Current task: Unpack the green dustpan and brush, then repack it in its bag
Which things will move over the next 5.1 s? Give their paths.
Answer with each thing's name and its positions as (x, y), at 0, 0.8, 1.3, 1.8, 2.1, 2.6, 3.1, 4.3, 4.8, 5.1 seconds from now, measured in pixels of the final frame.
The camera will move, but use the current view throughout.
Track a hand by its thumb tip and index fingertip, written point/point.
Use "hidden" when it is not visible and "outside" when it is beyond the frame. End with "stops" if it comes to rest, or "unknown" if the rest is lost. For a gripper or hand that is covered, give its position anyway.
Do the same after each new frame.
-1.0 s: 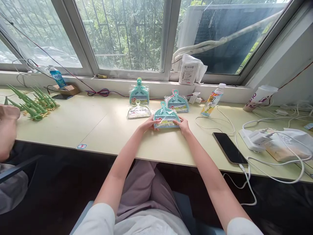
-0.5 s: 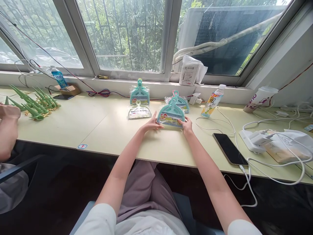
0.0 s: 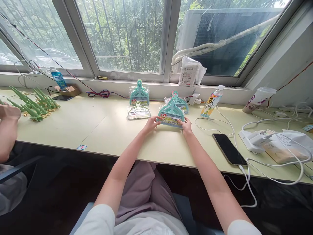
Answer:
teal packaged dustpan set: (171, 116) (168, 114) (166, 114) (165, 114) (165, 114) (166, 114) (165, 113) (176, 111) (176, 106) (175, 105)
left hand: (162, 123)/(163, 120) (158, 120)/(155, 113) (159, 121)/(158, 117) (160, 120)/(158, 116) (159, 119)/(157, 116) (159, 120)/(156, 117) (158, 121)/(156, 118) (146, 120)/(146, 112) (148, 119)/(147, 114) (148, 120)/(148, 115)
right hand: (176, 119)/(182, 117) (174, 119)/(178, 116) (170, 123)/(175, 115) (175, 118)/(176, 115) (170, 123)/(174, 115) (172, 122)/(176, 114) (172, 120)/(177, 114) (185, 121)/(190, 115) (185, 114)/(190, 109) (185, 112)/(189, 107)

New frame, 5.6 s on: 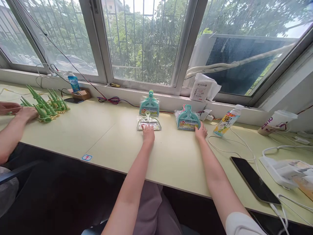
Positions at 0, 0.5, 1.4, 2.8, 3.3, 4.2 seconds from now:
green dustpan: (149, 122) (160, 127) (169, 135) (178, 137) (180, 135) (174, 123)
green brush with grey bristles: (149, 123) (160, 128) (170, 136) (179, 138) (180, 136) (174, 124)
clear plastic bag: (149, 123) (160, 127) (169, 135) (178, 137) (180, 135) (174, 124)
colourful label card: (151, 127) (164, 131) (170, 139) (179, 143) (180, 140) (177, 130)
left hand: (152, 132)/(156, 128) (159, 136)/(165, 134) (160, 131)/(153, 125) (171, 140)/(165, 125) (170, 134)/(170, 130) (170, 132)/(165, 121)
right hand: (196, 127)/(201, 122) (196, 130)/(200, 124) (189, 134)/(189, 128) (192, 130)/(188, 127) (196, 131)/(190, 129) (184, 135)/(180, 140)

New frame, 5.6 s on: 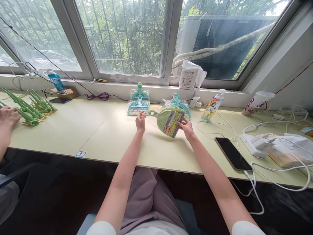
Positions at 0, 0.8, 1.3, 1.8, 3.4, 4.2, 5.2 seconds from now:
green dustpan: (167, 121) (175, 119) (169, 118) (165, 122) (162, 126) (160, 131) (179, 139)
green brush with grey bristles: (169, 121) (176, 120) (170, 119) (167, 124) (195, 121) (186, 140) (181, 139)
clear plastic bag: (140, 106) (127, 110) (128, 127) stops
colourful label card: (173, 123) (179, 122) (173, 121) hidden (224, 136) stops
left hand: (144, 113)/(145, 112) (125, 123)/(111, 117) (157, 116)/(159, 117) (157, 118)/(160, 120) (154, 117)/(155, 121) (151, 122)/(149, 125) (170, 134)/(167, 137)

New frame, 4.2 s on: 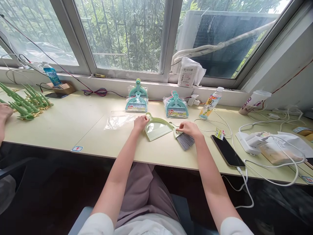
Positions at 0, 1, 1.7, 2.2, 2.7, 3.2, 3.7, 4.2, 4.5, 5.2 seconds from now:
green dustpan: (157, 128) (176, 136) (174, 135) (174, 134) (174, 134) (171, 126) (161, 120) (159, 118) (159, 118) (161, 116)
green brush with grey bristles: (182, 137) (178, 136) (177, 136) (177, 136) (178, 136) (171, 129) (162, 122) (160, 120) (160, 121) (161, 118)
colourful label card: (220, 134) (220, 134) (220, 134) (220, 134) (220, 134) (220, 134) (220, 134) (208, 121) (202, 114) (161, 121)
left hand: (149, 119)/(147, 122) (167, 131)/(164, 133) (161, 128)/(163, 128) (161, 128)/(162, 129) (161, 128)/(163, 129) (168, 125)/(171, 124) (154, 115)/(156, 117) (155, 118)/(154, 116) (153, 116)/(155, 116) (158, 120)/(157, 112)
right hand: (177, 129)/(181, 130) (170, 130)/(172, 129) (168, 130)/(170, 129) (169, 130)/(170, 129) (168, 130)/(170, 130) (169, 121)/(171, 122) (204, 124)/(208, 118) (205, 127)/(205, 127) (201, 116)/(197, 112) (165, 124)/(162, 122)

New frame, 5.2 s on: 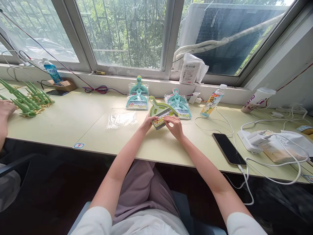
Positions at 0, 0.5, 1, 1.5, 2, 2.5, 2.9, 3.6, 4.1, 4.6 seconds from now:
green dustpan: (162, 114) (162, 111) (167, 113) (170, 112) (171, 113) (167, 116) (162, 121) (163, 119) (165, 118) (166, 119)
green brush with grey bristles: (162, 116) (163, 113) (169, 114) (171, 114) (172, 114) (168, 117) (164, 121) (164, 120) (166, 119) (167, 119)
clear plastic bag: (122, 119) (122, 119) (122, 119) (126, 116) (144, 116) (140, 113) (139, 104) (141, 104) (142, 105) (151, 106)
colourful label card: (162, 118) (165, 116) (171, 118) (173, 117) (174, 117) (170, 119) (167, 123) (168, 121) stops
left hand: (159, 117)/(158, 109) (159, 116)/(157, 107) (156, 109)/(158, 108) (144, 115)/(147, 111) (148, 118)/(151, 119) (146, 120)/(151, 118) (141, 115)/(144, 106) (143, 115)/(148, 109) (145, 116)/(150, 114) (149, 117)/(156, 108)
right hand: (166, 122)/(163, 120) (172, 115)/(173, 117) (172, 117)/(173, 116) (173, 117)/(176, 116) (174, 117)/(177, 116) (171, 119)/(173, 117) (168, 122)/(169, 120) (169, 120)/(170, 118) stops

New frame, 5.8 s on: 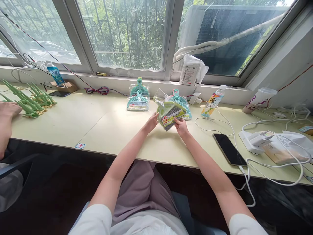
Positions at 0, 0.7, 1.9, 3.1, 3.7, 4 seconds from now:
clear plastic bag: (165, 106) (167, 109) (168, 112) (170, 111) (169, 112) (166, 113)
left hand: (160, 114)/(163, 111) (166, 122)/(167, 116) (164, 124)/(166, 117) (164, 121)/(166, 116) (163, 122)/(165, 117) (160, 120)/(162, 117)

